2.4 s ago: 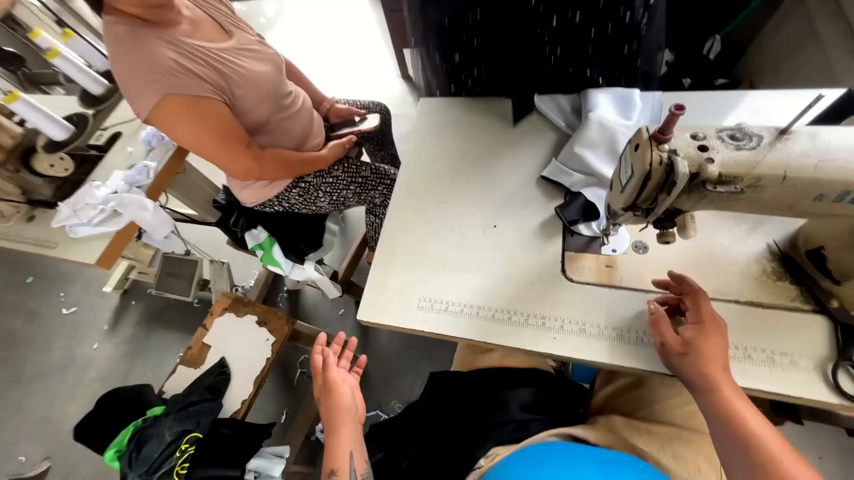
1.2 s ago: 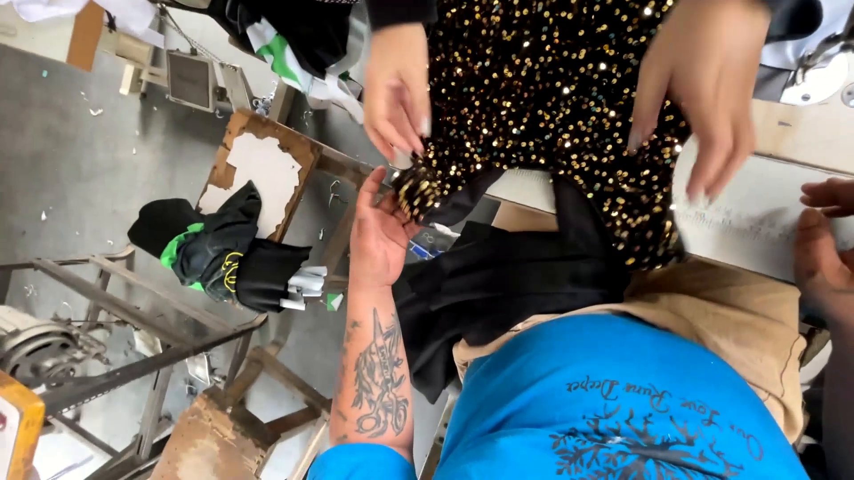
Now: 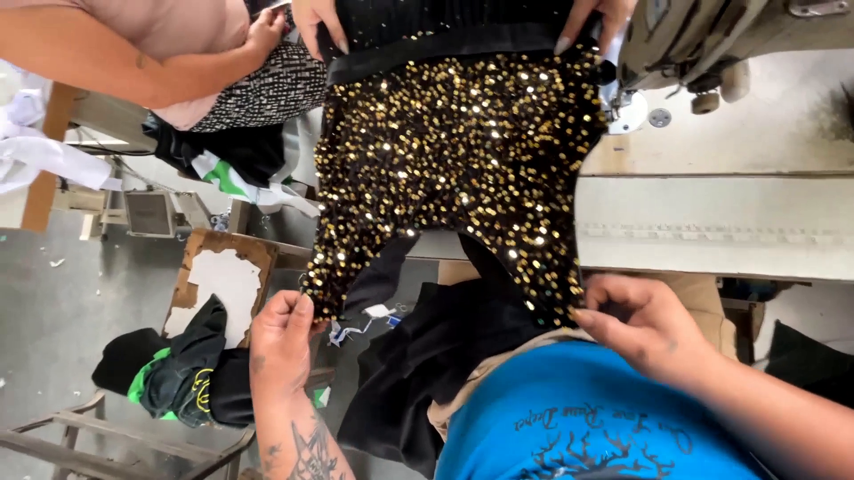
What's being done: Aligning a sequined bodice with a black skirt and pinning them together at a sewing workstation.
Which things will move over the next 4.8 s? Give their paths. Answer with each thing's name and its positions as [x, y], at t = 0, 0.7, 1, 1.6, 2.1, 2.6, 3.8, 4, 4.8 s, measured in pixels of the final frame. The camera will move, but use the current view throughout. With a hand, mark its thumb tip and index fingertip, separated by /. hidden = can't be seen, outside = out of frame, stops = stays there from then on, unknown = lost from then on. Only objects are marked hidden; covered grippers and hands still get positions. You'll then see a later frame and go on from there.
black dress with gold sequined bodice: [460, 133] [456, 150] [453, 151] [453, 151] [458, 146] [454, 150] [451, 129] [453, 130] [461, 139]
left hand: [306, 295]/[313, 309] [344, 304]/[351, 315] [343, 301]/[351, 311] [345, 301]/[349, 313] [341, 300]/[347, 305] [345, 301]/[352, 308] [345, 297]/[353, 298] [346, 297]/[354, 294] [351, 297]/[357, 291]
right hand: [578, 314]/[591, 324] [555, 313]/[562, 320] [555, 312]/[561, 318] [559, 311]/[566, 317] [556, 307]/[562, 316] [562, 307]/[568, 313] [565, 303]/[575, 299] [568, 302]/[576, 297] [572, 308]/[578, 295]

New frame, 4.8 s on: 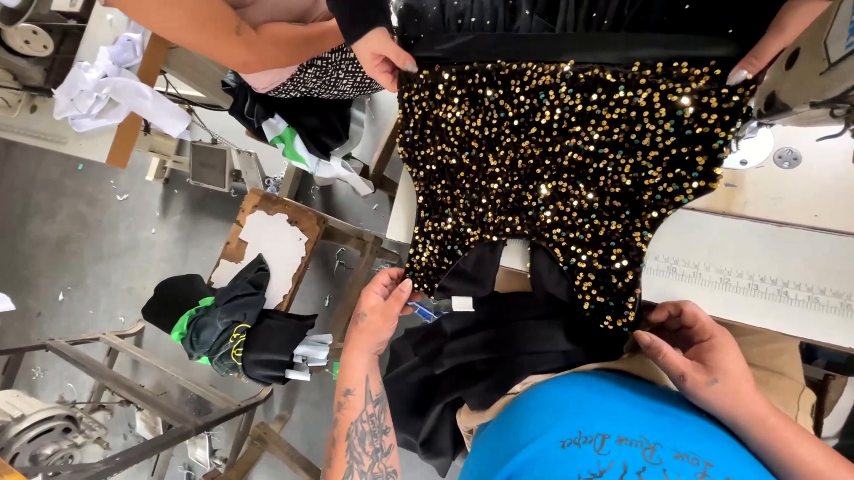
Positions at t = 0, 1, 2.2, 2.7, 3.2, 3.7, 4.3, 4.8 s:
black dress with gold sequined bodice: [554, 140] [550, 138] [579, 133] [572, 133] [572, 133] [572, 133] [553, 135] [549, 137]
left hand: [408, 282]/[413, 277] [407, 277]/[413, 271] [416, 93]/[437, 86] [665, 114]/[704, 85] [574, 143]/[587, 107] [378, 261]/[387, 258] [423, 270]/[436, 260] [422, 272]/[422, 259]
right hand: [641, 338]/[650, 325] [643, 342]/[652, 323] [767, 276]/[786, 253] [786, 285]/[798, 267] [786, 288]/[797, 272] [779, 285]/[792, 268] [784, 282]/[795, 261] [783, 282]/[795, 261]

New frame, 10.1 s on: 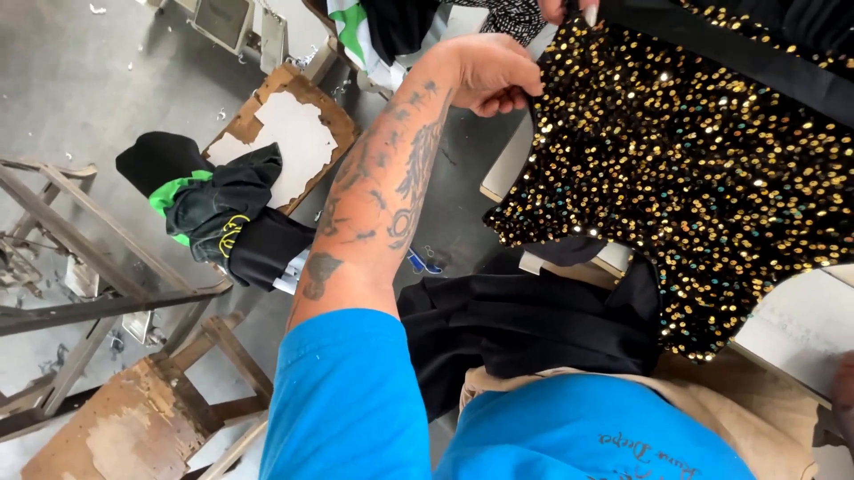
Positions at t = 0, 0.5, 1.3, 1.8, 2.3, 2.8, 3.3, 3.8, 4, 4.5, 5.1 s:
black dress with gold sequined bodice: [687, 140] [681, 145] [687, 106] [682, 105] [689, 109] [685, 114] [693, 129] [706, 134] [707, 138] [700, 137] [656, 158]
left hand: [534, 94]/[524, 91] [534, 86]/[533, 91] [487, 242]/[484, 240] [487, 250]/[481, 248] [487, 252]/[479, 250] [486, 253]/[481, 244] [474, 254]/[467, 239] [473, 248]/[475, 242] [474, 248]/[476, 243] [471, 249]/[469, 243] [478, 255]/[476, 247]

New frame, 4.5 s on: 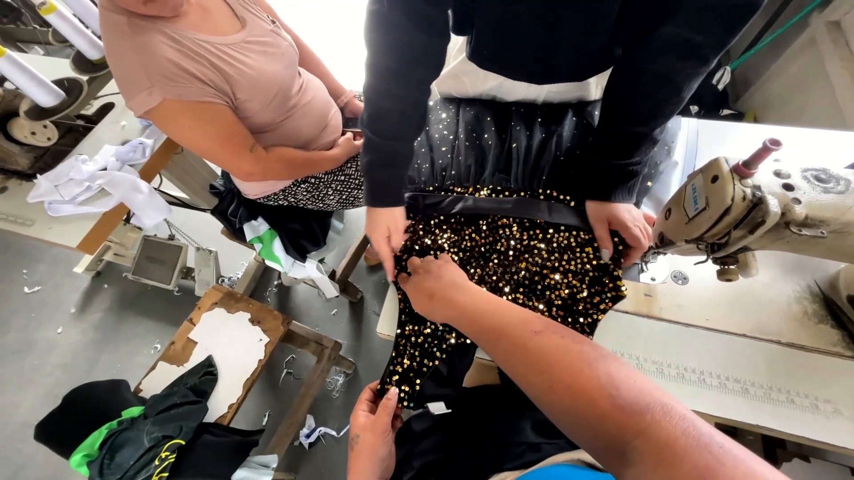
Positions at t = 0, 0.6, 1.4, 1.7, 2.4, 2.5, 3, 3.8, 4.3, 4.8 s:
black dress with gold sequined bodice: [510, 253] [487, 275] [489, 273] [489, 273] [489, 273] [489, 273] [489, 273] [489, 273] [501, 277] [506, 271]
left hand: [391, 389]/[390, 384] [394, 391]/[394, 386] [386, 390]/[387, 383] [382, 392]/[384, 383] [384, 396]/[387, 387] [385, 395]/[387, 387] [384, 394]/[386, 386] [373, 388]/[379, 387] [376, 389]/[374, 374] [386, 388]/[383, 377]
right hand: [410, 289]/[406, 283] [536, 409]/[516, 390] [679, 458]/[671, 433] [680, 460]/[673, 433] [679, 456]/[672, 431] [679, 454]/[674, 430] [701, 432]/[700, 409] [710, 416]/[709, 393] [660, 431]/[653, 415] [580, 424]/[569, 406]

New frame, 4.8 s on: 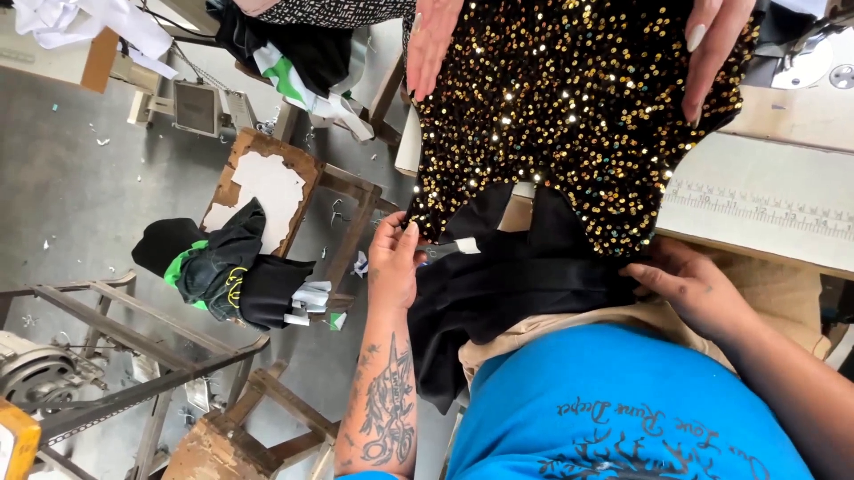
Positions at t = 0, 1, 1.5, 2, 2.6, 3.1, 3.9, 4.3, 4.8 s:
right hand: [634, 268]/[624, 249] [641, 264]/[633, 256] [639, 262]/[629, 258] [637, 262]/[629, 259] [638, 262]/[626, 259] [645, 263]/[634, 267] [631, 267]/[631, 266] [626, 276]/[626, 277] [630, 268]/[625, 267]

